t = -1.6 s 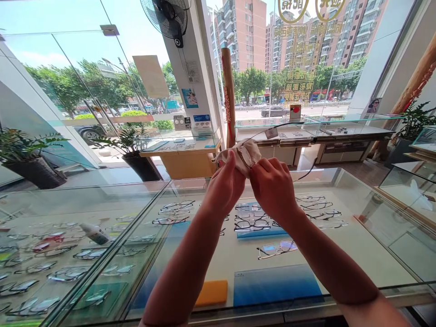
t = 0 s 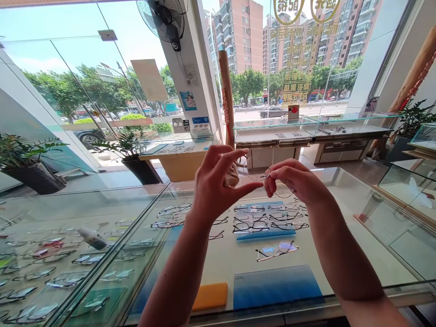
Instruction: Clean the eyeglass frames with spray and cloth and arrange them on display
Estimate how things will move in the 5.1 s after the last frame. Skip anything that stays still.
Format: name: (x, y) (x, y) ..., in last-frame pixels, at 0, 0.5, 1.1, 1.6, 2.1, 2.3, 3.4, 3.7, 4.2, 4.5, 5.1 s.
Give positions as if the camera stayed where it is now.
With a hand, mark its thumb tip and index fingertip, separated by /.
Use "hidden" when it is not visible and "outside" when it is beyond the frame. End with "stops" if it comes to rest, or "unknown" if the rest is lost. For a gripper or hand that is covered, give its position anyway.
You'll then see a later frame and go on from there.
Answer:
thin silver round eyeglasses with dark temple tips: (264, 174) (264, 176) (260, 174) (247, 153) (243, 150) (243, 148) (246, 151) (246, 152) (244, 149) stops
beige cleaning cloth: (230, 175) (229, 179) (228, 179) (209, 169) (207, 167) (207, 168) (215, 166) stops
left hand: (263, 187)/(249, 152) (262, 188)/(245, 157) (258, 185)/(241, 158) (240, 163)/(213, 147) (233, 159)/(207, 146) (238, 159)/(206, 147) (241, 161)/(217, 147) (236, 160)/(210, 150) (238, 160)/(206, 149) (237, 159)/(204, 146) (236, 156)/(209, 145)
right hand: (268, 174)/(272, 190) (267, 176)/(267, 198) (269, 173)/(265, 194) (266, 171)/(279, 139) (266, 163)/(275, 144) (266, 162)/(273, 143) (268, 168)/(280, 141) (268, 166)/(280, 142) (268, 162)/(276, 140) (268, 162)/(276, 140) (267, 163)/(279, 140)

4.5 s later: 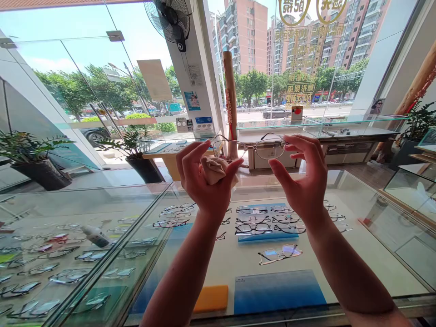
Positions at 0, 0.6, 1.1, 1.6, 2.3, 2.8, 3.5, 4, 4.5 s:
thin silver round eyeglasses with dark temple tips: (249, 147) (249, 147) (248, 147) (252, 147) (249, 147) (252, 150) (256, 151) (259, 153) (261, 163)
beige cleaning cloth: (215, 170) (217, 169) (217, 172) (221, 169) (219, 171) (221, 171) (222, 173) (224, 173) (243, 203)
left hand: (242, 159)/(210, 145) (241, 156)/(215, 144) (242, 159)/(212, 146) (244, 156)/(223, 147) (242, 157)/(216, 144) (245, 160)/(219, 144) (248, 162)/(219, 147) (246, 160)/(227, 147) (258, 165)/(263, 180)
right hand: (274, 162)/(283, 141) (273, 164)/(287, 140) (274, 161)/(283, 143) (274, 161)/(286, 143) (271, 162)/(281, 143) (289, 153)/(288, 151) (291, 150)/(286, 150) (295, 153)/(285, 150) (270, 173)/(269, 172)

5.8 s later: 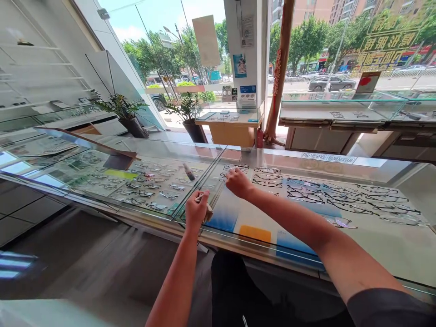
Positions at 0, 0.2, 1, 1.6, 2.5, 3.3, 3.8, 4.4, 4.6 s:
beige cleaning cloth: (206, 212) (207, 210) (208, 212) (247, 193) (287, 192) (290, 187) (278, 171) (293, 188) (293, 187)
red thin-rimmed eyeglasses: (236, 168) (236, 168) (237, 169) (298, 165) (308, 174) (309, 175) (306, 174) (316, 167) (326, 167)
left hand: (208, 191)/(206, 199) (208, 191)/(206, 198) (209, 191)/(208, 199) (251, 177)/(249, 184) (302, 173)/(297, 179) (304, 177)/(298, 178) (284, 165)/(282, 164) (304, 185)/(308, 180) (303, 185)/(305, 183)
right hand: (231, 181)/(230, 186) (229, 183)/(228, 187) (229, 176)/(232, 171) (294, 163)/(291, 163) (312, 180)/(302, 178) (310, 177)/(308, 180) (314, 179)/(315, 182) (323, 172)/(324, 176) (329, 170)/(328, 172)

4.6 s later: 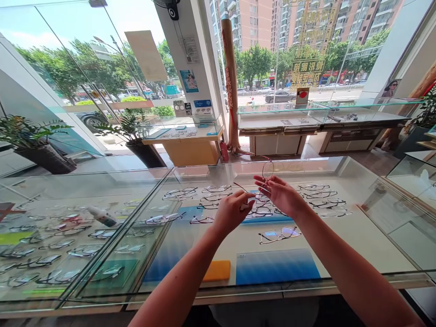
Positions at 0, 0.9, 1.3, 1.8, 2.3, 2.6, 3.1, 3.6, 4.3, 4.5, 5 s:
beige cleaning cloth: (244, 206) (243, 210) (234, 214) (235, 215) (231, 234) (208, 248) (203, 251) stops
red thin-rimmed eyeglasses: (263, 182) (279, 165) (279, 165) (279, 165) (278, 165) (276, 167) (280, 164) (279, 166) (269, 176) (260, 181) (250, 193)
small white spray bottle: (102, 216) (102, 216) (102, 216) (102, 216) (102, 216) (102, 216) (100, 216) (99, 215) (220, 194) (223, 193) (230, 194)
left hand: (253, 201)/(255, 198) (241, 185)/(241, 195) (242, 214)/(241, 195) (244, 199)/(247, 195) (240, 207)/(240, 213) (215, 209)/(213, 220) unknown
right hand: (268, 183)/(269, 185) (281, 172)/(283, 173) (281, 172)/(282, 173) (280, 172)/(282, 173) (280, 172)/(282, 174) (279, 173)/(281, 174) (283, 172)/(285, 171) (284, 172)/(286, 171) (273, 177)/(273, 180) (267, 183)/(266, 185) (252, 197)/(252, 198)

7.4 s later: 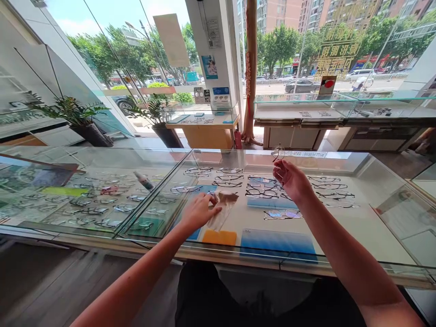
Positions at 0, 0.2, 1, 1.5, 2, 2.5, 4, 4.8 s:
beige cleaning cloth: (223, 205) (222, 206) (216, 202) (259, 179) (262, 181) (259, 183) (254, 180) (261, 185)
red thin-rimmed eyeglasses: (278, 161) (278, 160) (276, 161) (275, 163) (264, 169) (264, 169) (264, 170) (259, 171)
left hand: (219, 207)/(213, 205) (217, 206)/(213, 204) (217, 191)/(215, 185) (246, 175)/(252, 167) (258, 187)/(260, 176) (267, 186)/(255, 185) (254, 175)/(252, 181) (270, 191)/(269, 189)
right hand: (283, 161)/(281, 162) (283, 161)/(280, 162) (282, 162)/(279, 163) (282, 163)/(279, 165) (269, 171)/(266, 175) (266, 172)/(264, 177) (269, 171)/(267, 176) (264, 173)/(263, 180)

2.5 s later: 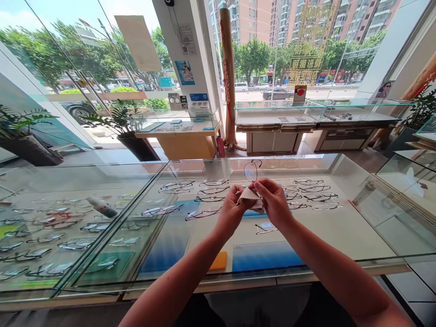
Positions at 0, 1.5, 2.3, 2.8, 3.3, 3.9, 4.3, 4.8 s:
beige cleaning cloth: (250, 199) (245, 198) (253, 202) (250, 198) (253, 213) (260, 209) (250, 214) (247, 191)
left hand: (257, 198)/(244, 197) (242, 188)/(241, 193) (261, 203)/(259, 200) (259, 201)/(258, 202) (256, 197)/(250, 207) (259, 206)/(256, 204) (248, 193)/(248, 205) (233, 182)/(243, 189)

